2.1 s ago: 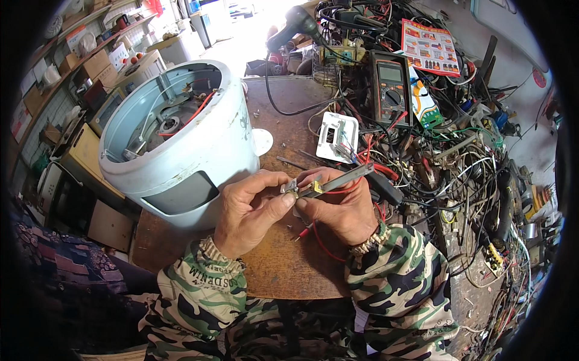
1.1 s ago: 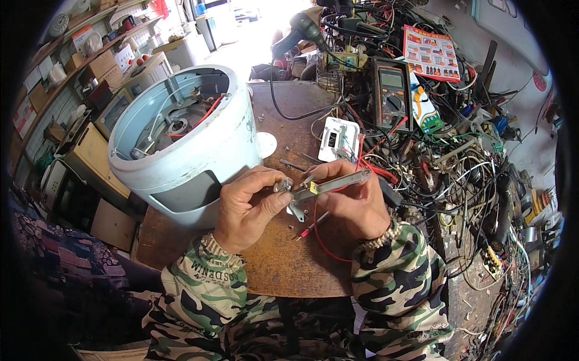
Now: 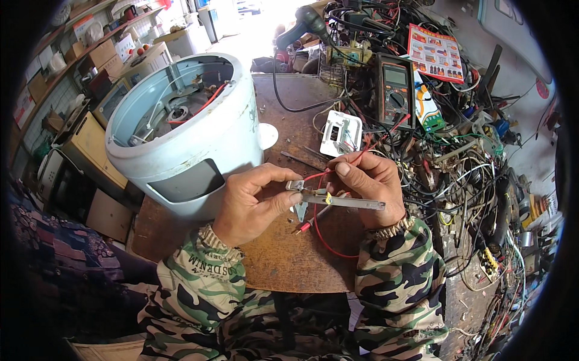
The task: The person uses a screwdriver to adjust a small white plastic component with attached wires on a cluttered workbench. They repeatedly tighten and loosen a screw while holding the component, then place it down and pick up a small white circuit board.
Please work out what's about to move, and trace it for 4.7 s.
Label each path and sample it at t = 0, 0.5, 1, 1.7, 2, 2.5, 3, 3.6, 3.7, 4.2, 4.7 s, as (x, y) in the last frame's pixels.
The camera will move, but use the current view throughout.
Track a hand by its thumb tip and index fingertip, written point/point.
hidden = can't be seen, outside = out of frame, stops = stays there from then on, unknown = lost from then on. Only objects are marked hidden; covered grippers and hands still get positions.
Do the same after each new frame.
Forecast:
metal lever switch assembly with white block and red wire: (326, 199) (327, 208) (319, 204) (317, 201) (316, 202) (313, 202) (311, 202) (305, 196) (305, 191) (316, 180) (323, 186)
left hand: (299, 198)/(298, 181) (302, 204)/(302, 190) (302, 203)/(302, 190) (306, 203)/(302, 192) (305, 204)/(301, 195) (305, 202)/(301, 194) (302, 202)/(302, 193) (296, 190)/(298, 184) (295, 189)/(295, 181) (288, 186)/(287, 176) (296, 195)/(297, 178)
right hand: (341, 166)/(333, 166) (343, 181)/(335, 176) (331, 195)/(330, 183) (326, 193)/(325, 185) (329, 198)/(326, 192) (329, 203)/(322, 194) (330, 204)/(323, 193) (331, 208)/(320, 197) (336, 197)/(326, 184) (356, 165)/(360, 150) (343, 170)/(344, 160)

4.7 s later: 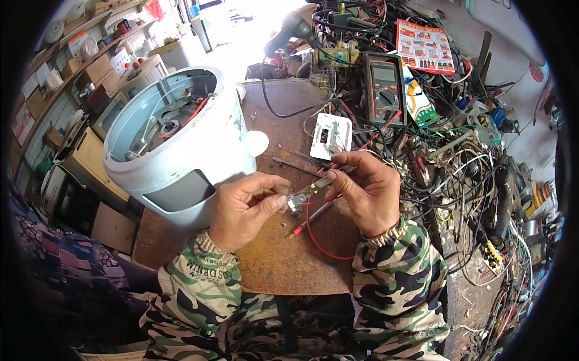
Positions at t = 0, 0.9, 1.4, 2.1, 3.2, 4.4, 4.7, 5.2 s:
black-handled socket screwdriver: hidden hidden hidden (349, 185) (368, 169) (351, 182) stops
right hand: (331, 172)/(332, 161) (336, 168)/(335, 159) (334, 168)/(334, 161) (369, 140)/(362, 139) (382, 179)/(389, 159) (368, 188)/(373, 164) (369, 188)/(374, 166) (369, 190)/(376, 169)

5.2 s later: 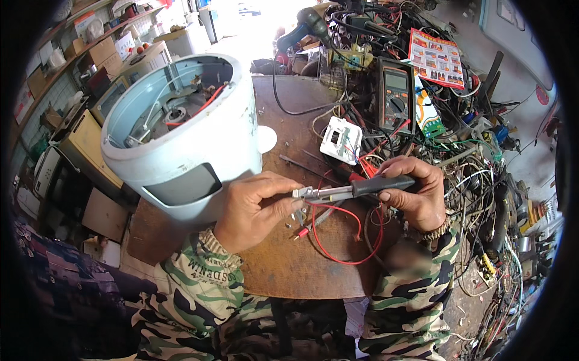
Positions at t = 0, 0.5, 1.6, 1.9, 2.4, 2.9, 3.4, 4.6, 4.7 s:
right hand: (379, 197)/(387, 176) (382, 185)/(384, 175) (388, 175)/(387, 168) (383, 195)/(394, 176) (381, 185)/(385, 169) (384, 167)/(382, 171) (384, 169)/(383, 174) (382, 172)/(381, 173) (384, 166)/(381, 172)

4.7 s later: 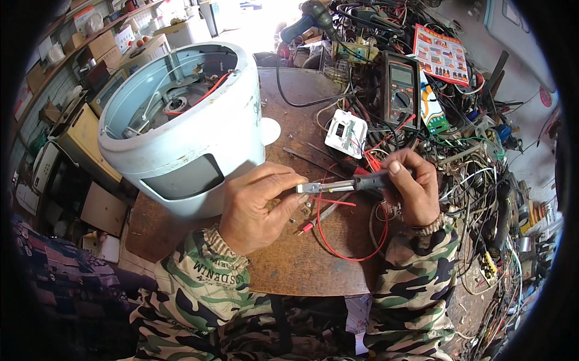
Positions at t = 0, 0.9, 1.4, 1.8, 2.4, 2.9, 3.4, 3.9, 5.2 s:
metal lever switch assembly with white block and red wire: (321, 190) (320, 189) (320, 188) (322, 189) (329, 189) (332, 195) (329, 192) (322, 185) (324, 190)
black-handled socket screwdriver: (361, 182) (359, 183) (359, 180) (361, 181) (395, 159) (388, 156) (365, 167) (390, 150) (364, 178)
left hand: (299, 196)/(300, 178) (298, 195)/(300, 177) (299, 195)/(301, 178) (298, 194)/(301, 176) (297, 194)/(299, 178) (297, 194)/(299, 177) (294, 190)/(296, 173) (290, 185)/(290, 172) (297, 188)/(299, 177)
right hand: (392, 160)/(388, 167) (385, 164)/(387, 176) (387, 163)/(386, 172) (390, 164)/(389, 173) (421, 145)/(420, 163) (410, 145)/(409, 159) (380, 159)/(382, 167) (422, 148)/(419, 149) (384, 183)/(390, 166)

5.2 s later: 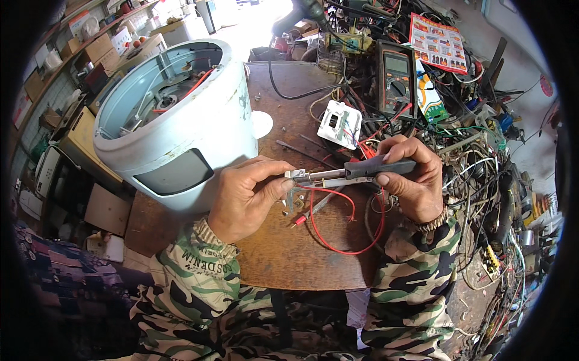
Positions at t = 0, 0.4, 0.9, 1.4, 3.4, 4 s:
metal lever switch assembly with white block and red wire: (316, 182) (315, 182) (312, 180) (319, 193) (314, 194) (312, 194)
black-handled socket screwdriver: (356, 170) (352, 169) (363, 167) (356, 158) stops
left hand: (288, 181)/(290, 170) (287, 180)/(287, 167) (286, 180)/(285, 168) (291, 190)/(295, 177) (296, 198)/(298, 180) (298, 202)/(297, 184)
right hand: (376, 174)/(383, 156) (377, 175)/(381, 157) (390, 168)/(397, 154) (361, 176)/(364, 158) (334, 198)/(329, 186) (334, 198)/(329, 186)

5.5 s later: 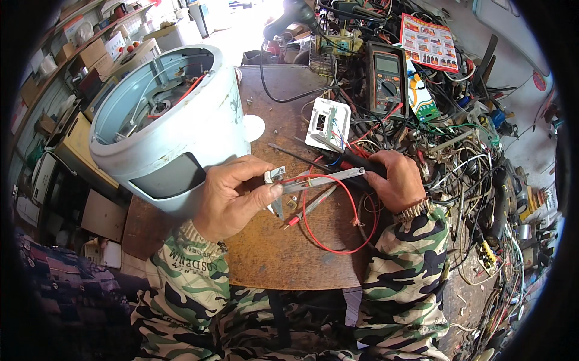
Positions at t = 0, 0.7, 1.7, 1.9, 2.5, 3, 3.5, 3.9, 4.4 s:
black-handled socket screwdriver: (350, 158) (351, 158) (367, 150) (384, 136) (358, 169) (349, 172) (347, 175) (347, 176) (344, 171)
left hand: (279, 190)/(277, 175) (279, 188)/(283, 184) (283, 192)/(283, 181) (287, 196)/(282, 179) (288, 199)/(285, 187) (288, 197)/(285, 181) (288, 197)/(283, 180) stops
right hand: (368, 175)/(372, 160) (365, 176)/(375, 165) (379, 159)/(386, 149) (406, 139)/(411, 131) (385, 153)/(391, 145) (377, 158)/(381, 152) (376, 161)/(379, 161) (375, 156)/(377, 160) (372, 162)/(375, 151)

